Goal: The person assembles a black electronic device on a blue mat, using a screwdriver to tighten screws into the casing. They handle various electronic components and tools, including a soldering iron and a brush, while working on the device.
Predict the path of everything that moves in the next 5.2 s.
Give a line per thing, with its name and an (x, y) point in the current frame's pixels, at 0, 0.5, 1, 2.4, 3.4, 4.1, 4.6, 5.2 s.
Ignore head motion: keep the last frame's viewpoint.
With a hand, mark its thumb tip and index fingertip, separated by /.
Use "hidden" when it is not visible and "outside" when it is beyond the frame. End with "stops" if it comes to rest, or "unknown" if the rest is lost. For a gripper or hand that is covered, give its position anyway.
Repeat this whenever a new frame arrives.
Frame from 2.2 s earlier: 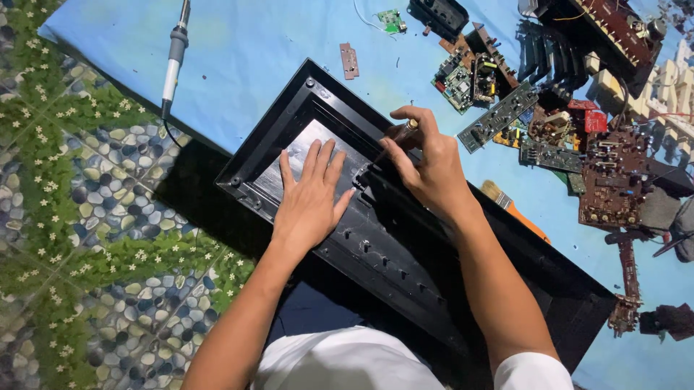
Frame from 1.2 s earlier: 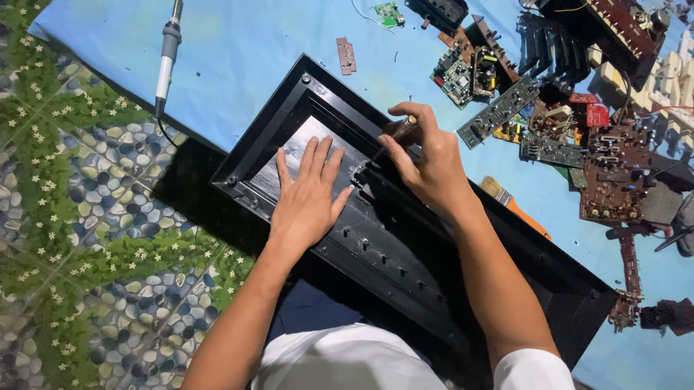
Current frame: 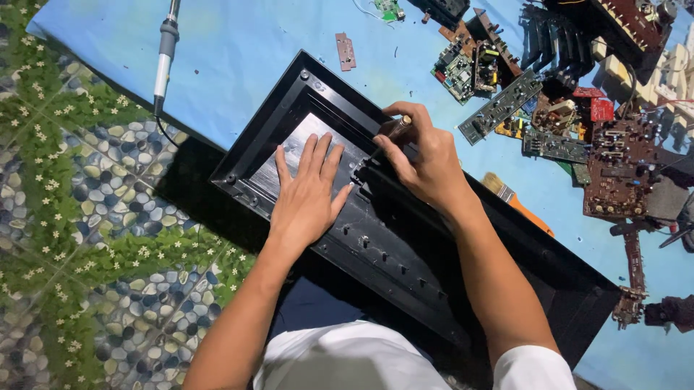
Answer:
screwdriver with brown handle: (389, 134) (391, 134) (394, 133) (403, 131) (391, 140) stops
right hand: (380, 137)/(388, 108) (381, 135)/(391, 106) (385, 134)/(396, 106) (391, 127)/(412, 104) (381, 133)/(383, 100) (387, 143)/(393, 121) (391, 143)/(390, 116) (388, 135)/(394, 118)

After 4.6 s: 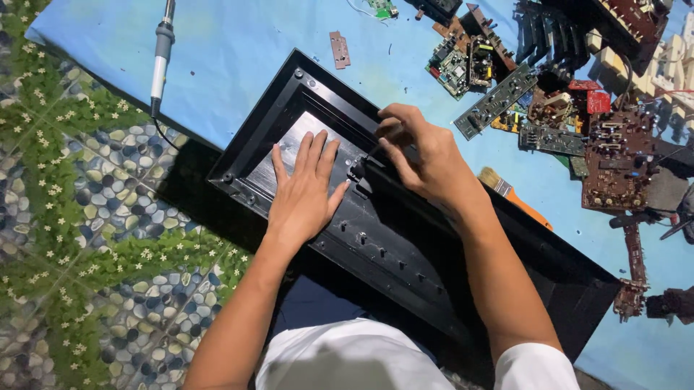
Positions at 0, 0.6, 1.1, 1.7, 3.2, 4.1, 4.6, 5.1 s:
right hand: (384, 139)/(382, 112) (381, 131)/(387, 113) (378, 138)/(377, 102) (377, 137)/(375, 106) (377, 136)/(379, 91) (372, 134)/(377, 90) (373, 135)/(375, 94) (378, 129)/(383, 87)

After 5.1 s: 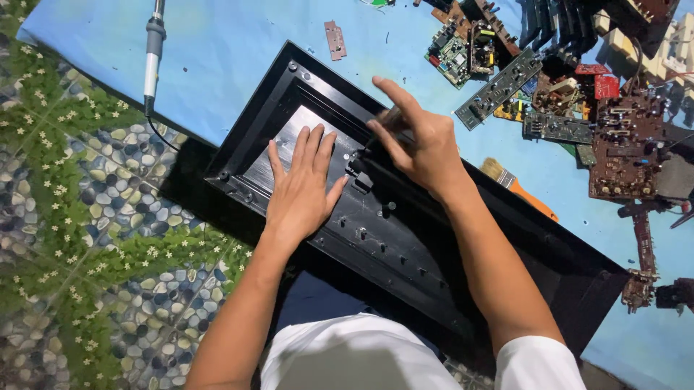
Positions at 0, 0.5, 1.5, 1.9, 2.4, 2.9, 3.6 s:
right hand: (374, 121)/(378, 77) (371, 125)/(366, 85) (370, 123)/(374, 91) (371, 124)/(371, 93) (367, 124)/(360, 91) (364, 124)/(366, 93) (370, 129)/(361, 86)

